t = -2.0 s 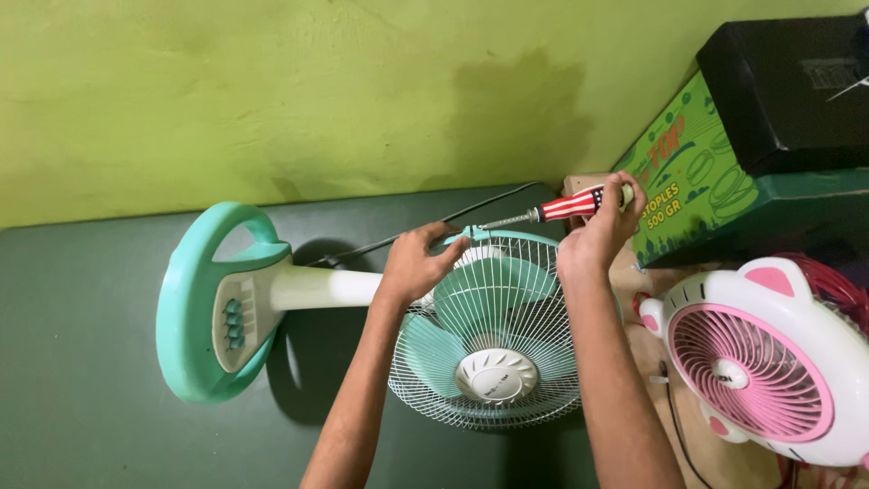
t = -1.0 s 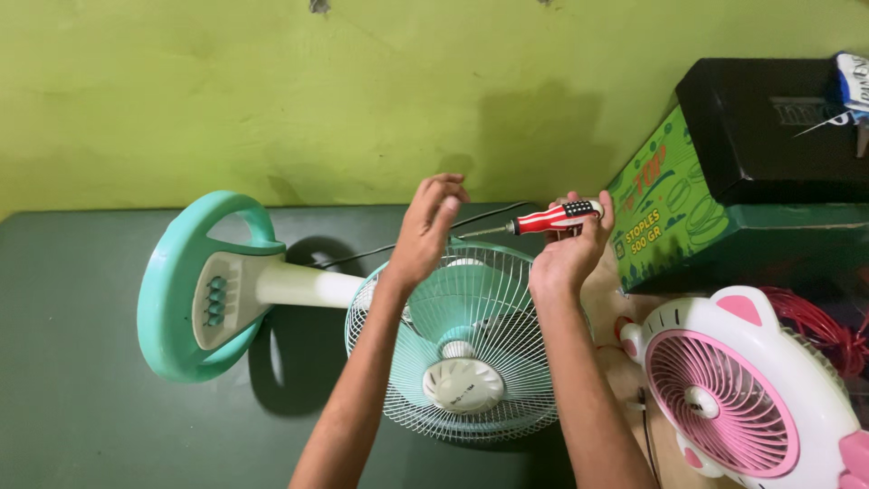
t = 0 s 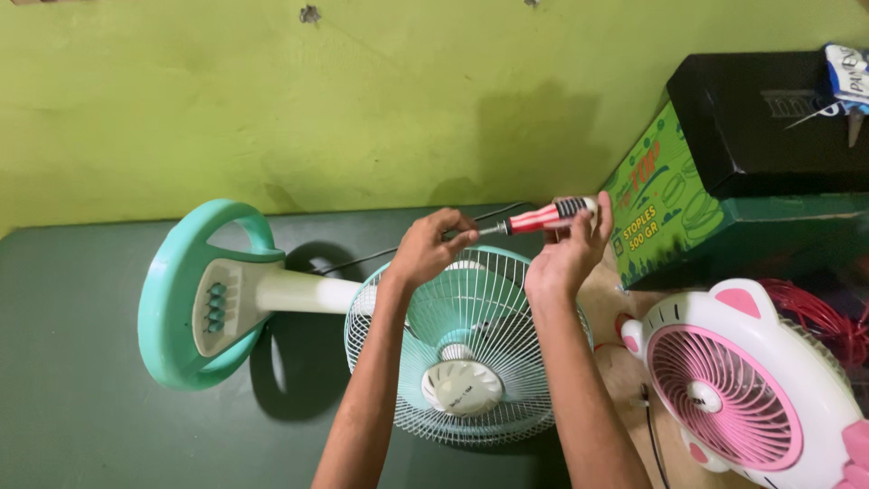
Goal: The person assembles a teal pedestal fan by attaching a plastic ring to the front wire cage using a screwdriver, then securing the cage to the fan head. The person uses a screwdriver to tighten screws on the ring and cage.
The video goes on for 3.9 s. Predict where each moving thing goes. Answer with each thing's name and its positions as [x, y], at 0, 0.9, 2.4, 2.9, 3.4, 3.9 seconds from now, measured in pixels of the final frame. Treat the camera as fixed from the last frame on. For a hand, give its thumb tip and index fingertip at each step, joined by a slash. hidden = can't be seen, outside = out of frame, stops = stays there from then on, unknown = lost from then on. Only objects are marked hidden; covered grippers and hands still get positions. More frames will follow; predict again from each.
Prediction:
left hand: [478, 236]/[470, 235] [484, 237]/[476, 228] [483, 232]/[472, 232] [487, 233]/[476, 232] [434, 220]/[451, 197] [473, 231]/[471, 228]
right hand: [590, 213]/[602, 196] [597, 210]/[604, 197] stops

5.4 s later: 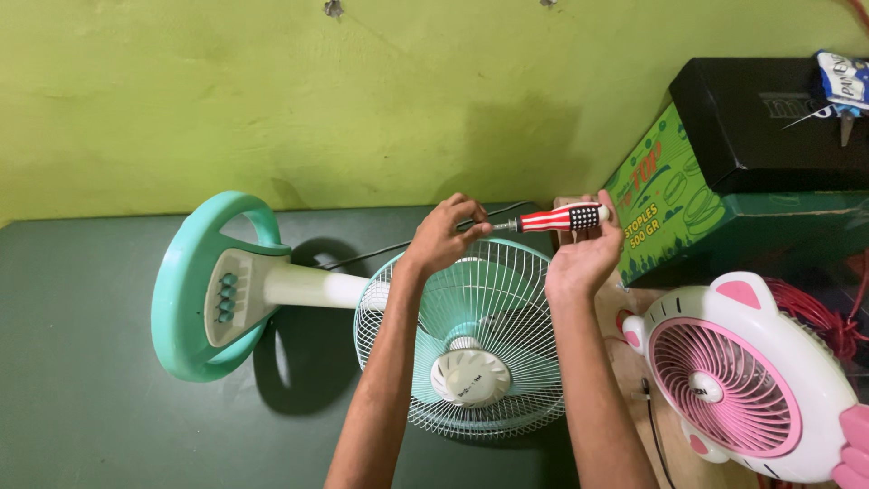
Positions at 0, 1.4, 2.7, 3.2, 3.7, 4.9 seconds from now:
screwdriver with stars-and-stripes handle: [540, 221] [537, 225] [76, 371] [103, 359] [114, 367] [92, 383]
left hand: [491, 227]/[482, 223] [461, 210]/[469, 208] [69, 384]/[100, 395] [122, 370]/[111, 371] [134, 381]/[118, 377] [210, 266]/[197, 218]
right hand: [606, 210]/[606, 192] [590, 203]/[593, 209] [269, 294]/[267, 301] [122, 367]/[134, 362] [109, 357]/[106, 360] [394, 263]/[402, 265]

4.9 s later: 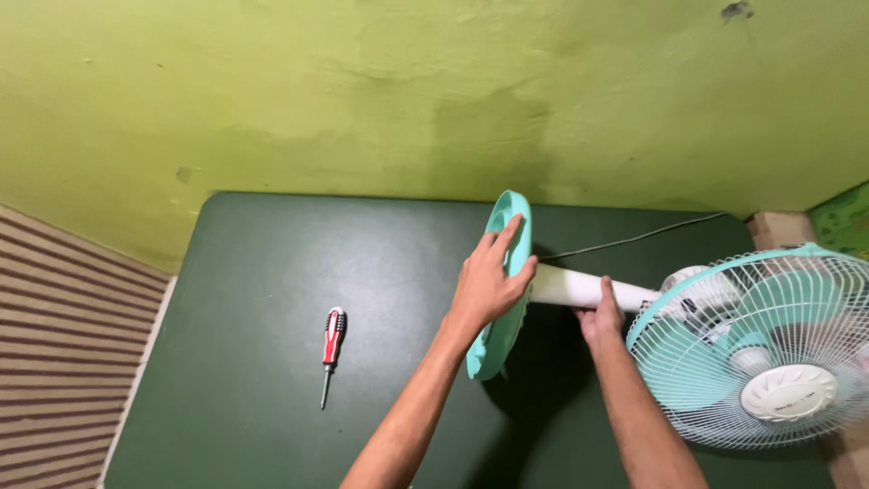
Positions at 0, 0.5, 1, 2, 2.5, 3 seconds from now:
teal and white pedestal fan: [649, 302] [688, 301] [741, 256] [649, 230] [611, 234] [594, 246]
left hand: [533, 266]/[519, 216] [504, 277]/[491, 229] [489, 331]/[468, 300] [499, 343]/[487, 328] [431, 332]/[435, 324] [358, 349]/[352, 324]
right hand: [608, 277]/[602, 278] [641, 272]/[650, 275] [675, 246]/[700, 240] [596, 227]/[626, 227] [570, 252]/[606, 256] [427, 313]/[416, 286]

